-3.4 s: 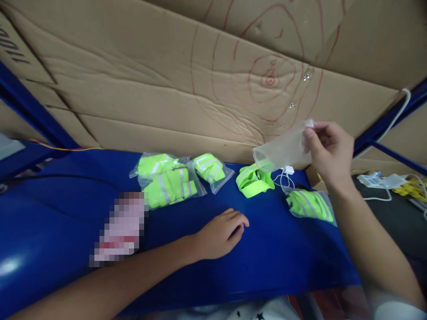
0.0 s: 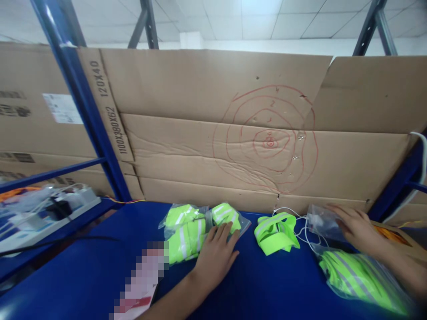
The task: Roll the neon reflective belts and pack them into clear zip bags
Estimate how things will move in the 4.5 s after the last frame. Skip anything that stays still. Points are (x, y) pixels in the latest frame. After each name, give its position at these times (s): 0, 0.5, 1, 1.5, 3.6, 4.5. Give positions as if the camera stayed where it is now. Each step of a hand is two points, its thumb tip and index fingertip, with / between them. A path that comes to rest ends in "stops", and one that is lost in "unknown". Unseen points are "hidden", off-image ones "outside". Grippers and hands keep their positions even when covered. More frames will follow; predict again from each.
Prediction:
clear zip bag with red seal: (229, 219) (252, 258) (252, 269) (253, 269) (244, 255) (295, 191)
neon reflective belt with black buckles: (225, 216) (247, 253) (247, 266) (248, 263) (248, 253) (297, 217)
left hand: (233, 247)/(239, 233) (254, 287)/(258, 292) (256, 316)/(260, 318) (255, 310)/(256, 316) (214, 232)/(215, 240) (268, 318)/outside
right hand: (336, 218)/(322, 209) (266, 282)/(260, 295) (261, 306)/(257, 307) (266, 301)/(265, 314) (279, 254)/(284, 266) (307, 172)/(312, 183)

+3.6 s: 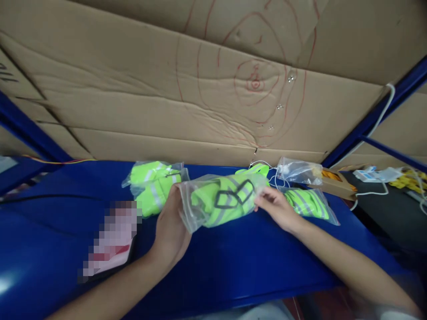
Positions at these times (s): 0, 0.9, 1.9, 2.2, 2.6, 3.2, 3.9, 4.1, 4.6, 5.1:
clear zip bag with red seal: (222, 200) (277, 136) (301, 199) stops
neon reflective belt with black buckles: (225, 199) (270, 167) stops
bagged neon reflective belt: (308, 204) (308, 204) (308, 204) (308, 204) (263, 213) (249, 224) stops
left hand: (188, 184)/(191, 191) (241, 239)/(242, 244) (239, 253)/(238, 251) (239, 250)/(238, 251) (239, 239)/(241, 238) (242, 234)/(241, 245) (242, 238)/(239, 246) (242, 239)/(241, 247) (243, 234)/(236, 243) (244, 239)/(238, 242)
right hand: (255, 196)/(257, 204) (290, 121)/(292, 133) unknown

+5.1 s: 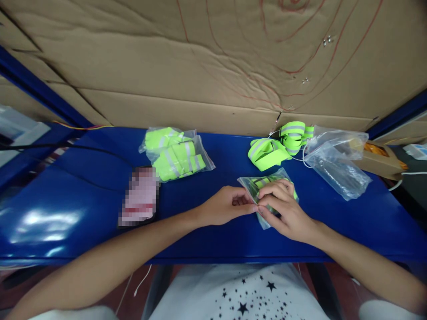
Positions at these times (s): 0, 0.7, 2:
bagged neon reflective belt: (268, 194) (266, 194) (262, 181)
left hand: (260, 209)/(253, 211) (256, 208)/(246, 211) (235, 172)/(244, 168)
right hand: (261, 207)/(261, 211) (271, 201)/(273, 208) (293, 164)/(285, 168)

